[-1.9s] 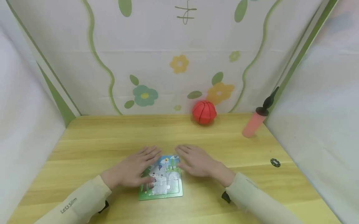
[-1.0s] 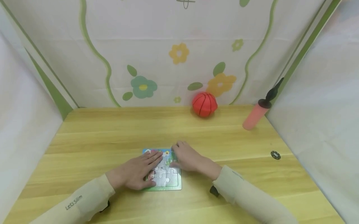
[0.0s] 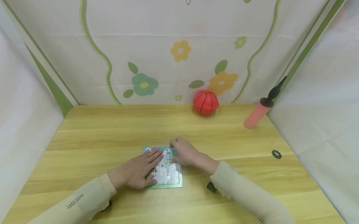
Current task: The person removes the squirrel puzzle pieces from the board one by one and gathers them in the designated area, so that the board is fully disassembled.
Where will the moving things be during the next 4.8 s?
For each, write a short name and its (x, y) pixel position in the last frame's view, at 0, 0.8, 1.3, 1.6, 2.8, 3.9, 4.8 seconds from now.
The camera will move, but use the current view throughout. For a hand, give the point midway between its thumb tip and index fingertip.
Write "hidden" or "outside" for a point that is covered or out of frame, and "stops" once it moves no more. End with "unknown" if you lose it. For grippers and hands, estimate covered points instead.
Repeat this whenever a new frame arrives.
puzzle piece with sun and trees: (172, 154) (196, 141) (217, 139) (217, 138) hidden (217, 138) (217, 138)
right hand: (169, 156) (194, 140) (215, 137) (216, 137) (207, 127) (161, 155) (161, 154)

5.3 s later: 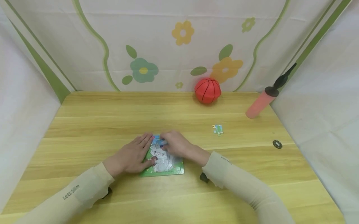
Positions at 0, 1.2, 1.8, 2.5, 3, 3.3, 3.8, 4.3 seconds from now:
blue sky puzzle piece: (159, 141) (160, 141) (160, 141) (185, 128) (201, 129) (201, 129) (201, 129) hidden
right hand: (160, 146) (162, 152) (160, 150) (185, 129) (203, 127) (203, 128) (203, 128) (188, 123)

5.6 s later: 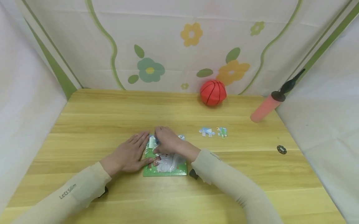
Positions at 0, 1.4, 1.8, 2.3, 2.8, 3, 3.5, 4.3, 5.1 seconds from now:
puzzle piece with treetop and sky: (153, 142) (174, 132) (192, 130) stops
right hand: (153, 146) (174, 133) (190, 126) (189, 127) (188, 128) (188, 128) (190, 122) (174, 158) (175, 158)

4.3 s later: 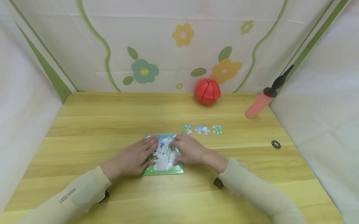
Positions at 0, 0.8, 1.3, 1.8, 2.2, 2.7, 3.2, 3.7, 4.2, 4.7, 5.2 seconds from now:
puzzle piece with squirrel tail: (173, 153) (172, 152) (171, 153) (173, 151) (206, 142) (220, 145) stops
right hand: (170, 156) (171, 157) (170, 156) (174, 154) (207, 142) (221, 144) (220, 143) (221, 144) (199, 140) (162, 153) (161, 155)

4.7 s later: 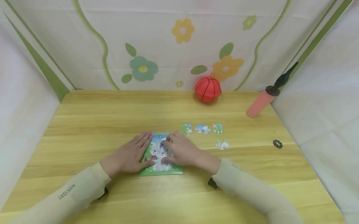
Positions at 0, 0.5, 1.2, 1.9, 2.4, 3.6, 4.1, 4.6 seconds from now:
puzzle piece with squirrel face: (162, 152) (161, 152) (161, 151) (160, 152) (159, 151) (206, 147) stops
right hand: (161, 153) (160, 155) (159, 154) (159, 155) (156, 152) (204, 144) stops

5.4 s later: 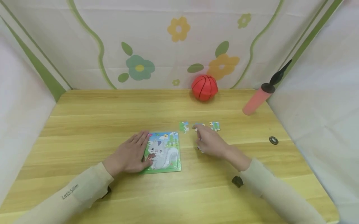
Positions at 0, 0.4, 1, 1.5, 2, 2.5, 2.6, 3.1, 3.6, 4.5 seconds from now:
green pine tree puzzle piece: (149, 151) (149, 151) (149, 151) (146, 151) (146, 151) (145, 151) (145, 151) (162, 146) (184, 142) (185, 145)
right hand: (192, 136) (163, 144) (151, 161) (149, 159) (148, 152) (148, 153) (148, 153) (165, 147) (187, 141) (188, 144)

